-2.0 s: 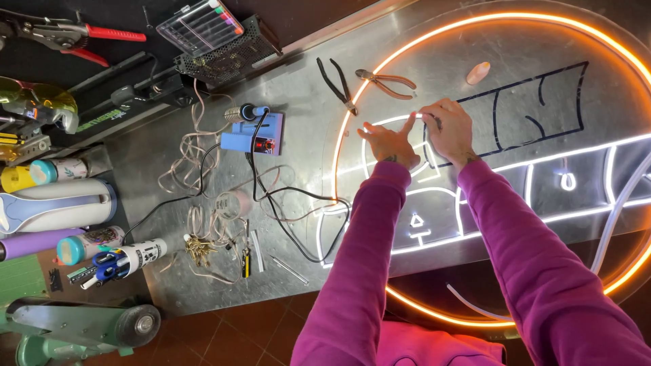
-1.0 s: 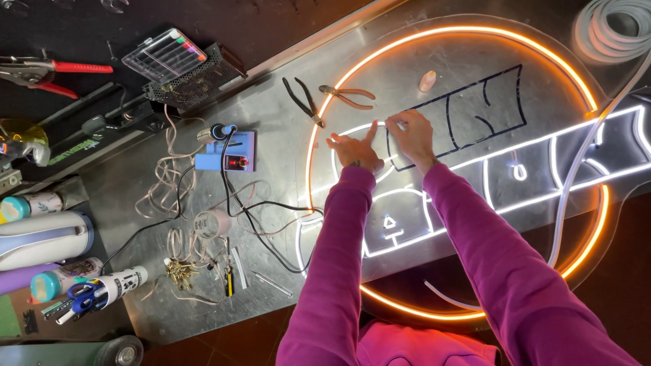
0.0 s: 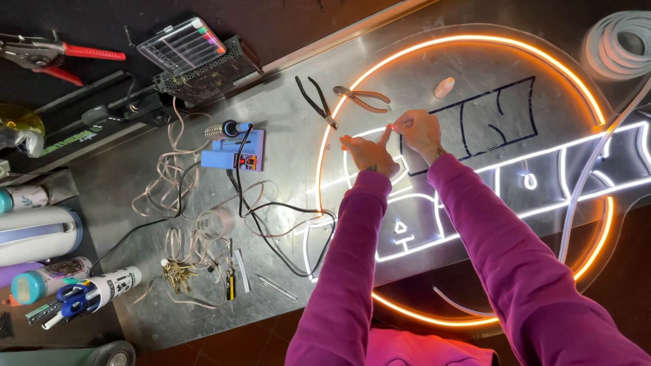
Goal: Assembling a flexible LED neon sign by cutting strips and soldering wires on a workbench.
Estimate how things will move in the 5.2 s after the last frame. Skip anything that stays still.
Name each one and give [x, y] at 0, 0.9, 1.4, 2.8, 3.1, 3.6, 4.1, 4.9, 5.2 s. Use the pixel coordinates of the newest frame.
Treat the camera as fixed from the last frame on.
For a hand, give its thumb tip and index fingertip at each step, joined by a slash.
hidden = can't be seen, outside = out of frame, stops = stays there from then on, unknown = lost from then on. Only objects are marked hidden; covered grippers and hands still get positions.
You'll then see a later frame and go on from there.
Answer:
left hand: [387, 156]/[385, 127] [377, 158]/[380, 130] [368, 159]/[365, 132] [373, 158]/[360, 133] [372, 158]/[361, 134] [368, 154]/[360, 135] [370, 153]/[360, 134] [350, 145]/[351, 127] [350, 145]/[356, 132]
right hand: [395, 128]/[396, 127] [405, 129]/[404, 127] [405, 128]/[404, 125] [403, 129]/[403, 126] [405, 129]/[405, 126] stops

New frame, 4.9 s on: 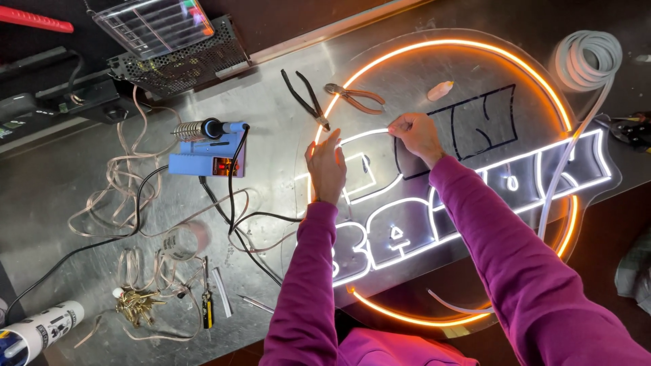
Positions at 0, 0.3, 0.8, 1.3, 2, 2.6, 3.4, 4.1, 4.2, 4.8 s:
left hand: [338, 149]/[339, 129] [338, 148]/[344, 135] [344, 143]/[346, 141] [339, 144]/[355, 137] [352, 136]/[358, 126] [354, 139]/[364, 130] [363, 139]/[364, 130] [369, 158]/[379, 130] [370, 160]/[380, 129] [374, 156]/[379, 128]

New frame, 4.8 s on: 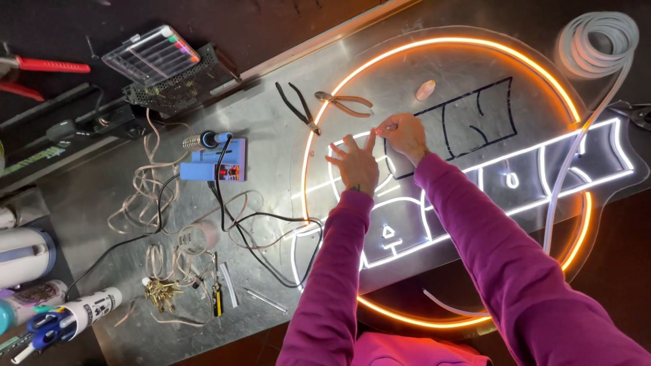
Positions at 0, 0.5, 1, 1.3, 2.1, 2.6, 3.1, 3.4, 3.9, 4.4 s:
black and yellow tin snips: [641, 118] [641, 118] [641, 118] [641, 118] [644, 134] [628, 153] [451, 160] [401, 149] [379, 143] [374, 140]
left hand: [366, 157]/[371, 130] [360, 162]/[361, 136] [357, 167]/[360, 136] [360, 173]/[361, 141] [365, 172]/[367, 138] [364, 169]/[366, 139] [359, 171]/[363, 141] stops
right hand: [380, 132]/[381, 131] [380, 137]/[378, 135] [644, 123]/[645, 115] outside [638, 148]/[650, 128] [612, 179]/[622, 139] [453, 161]/[430, 149] [404, 166]/[399, 148] [393, 163]/[387, 139] [391, 156]/[381, 130]

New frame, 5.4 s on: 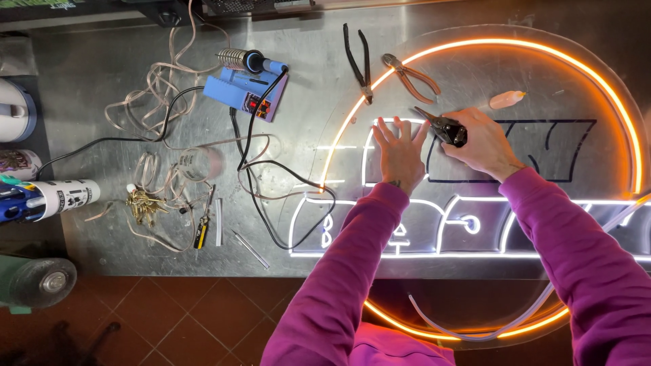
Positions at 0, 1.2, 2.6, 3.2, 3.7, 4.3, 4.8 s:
left hand: [405, 154]/[424, 122] [407, 167]/[418, 122] [408, 158]/[428, 124] [410, 158]/[428, 124] [410, 159]/[427, 124] [409, 162]/[426, 123] [395, 151]/[400, 118]

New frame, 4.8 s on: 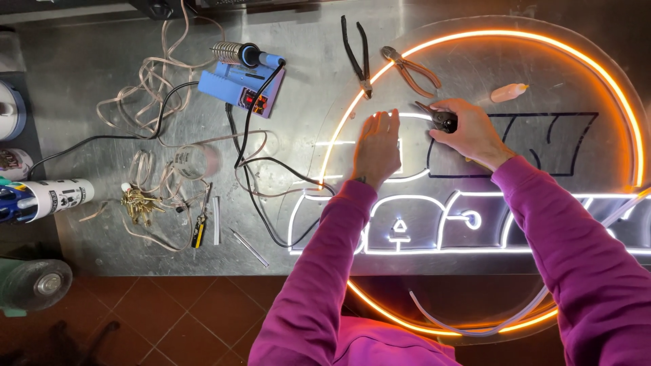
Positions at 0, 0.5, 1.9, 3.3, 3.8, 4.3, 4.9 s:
black and yellow tin snips: [444, 120] [453, 135] [466, 133] stops
orange-handled cutting pliers: [409, 69] [409, 69] [408, 68] [394, 108] [396, 107] [395, 101] [396, 96]
left hand: [390, 144]/[395, 110] [380, 139]/[390, 104] [377, 139]/[386, 103] [372, 143]/[379, 96] [371, 141]/[380, 97] [370, 135]/[378, 101] [352, 174]/[359, 155]
right hand: [431, 135]/[435, 107] [440, 122]/[447, 95] [420, 74]/[407, 61] [407, 98]/[389, 98] [419, 90]/[385, 81] [421, 82]/[405, 64] [428, 225]/[423, 219]

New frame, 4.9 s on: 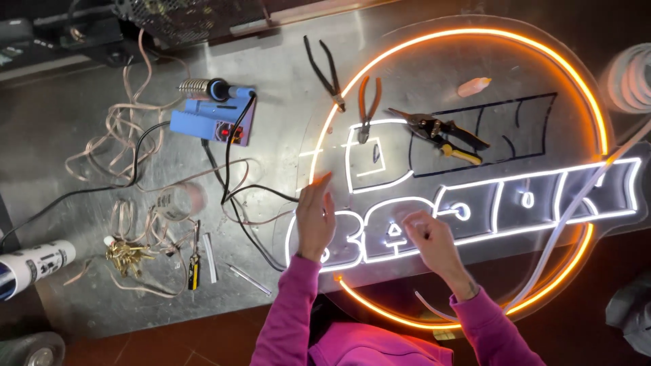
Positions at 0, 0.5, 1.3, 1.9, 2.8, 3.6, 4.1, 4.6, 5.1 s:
short grey LED strip offcut: [210, 257] [210, 257] [210, 257] [198, 252] [231, 286] [246, 280] [246, 277] stops
silver craft knife: [249, 280] [249, 280] [249, 280] [249, 280] [253, 289] [262, 311] [248, 313] [240, 305] [238, 305]
left hand: [328, 194]/[332, 175] [342, 282]/[343, 281] [256, 365]/[255, 357] [178, 311]/[169, 307] [189, 348]/[186, 346] [198, 338]/[200, 337] [197, 334]/[198, 335] [199, 332]/[198, 329] [201, 329]/[200, 327]
right hand: [408, 229]/[403, 224] [421, 282]/[420, 270] [390, 351]/[380, 341] outside/[287, 365] [231, 340]/[232, 326] [224, 364]/[225, 352] outside/[207, 347] [210, 349]/[199, 337] [207, 350]/[199, 339]

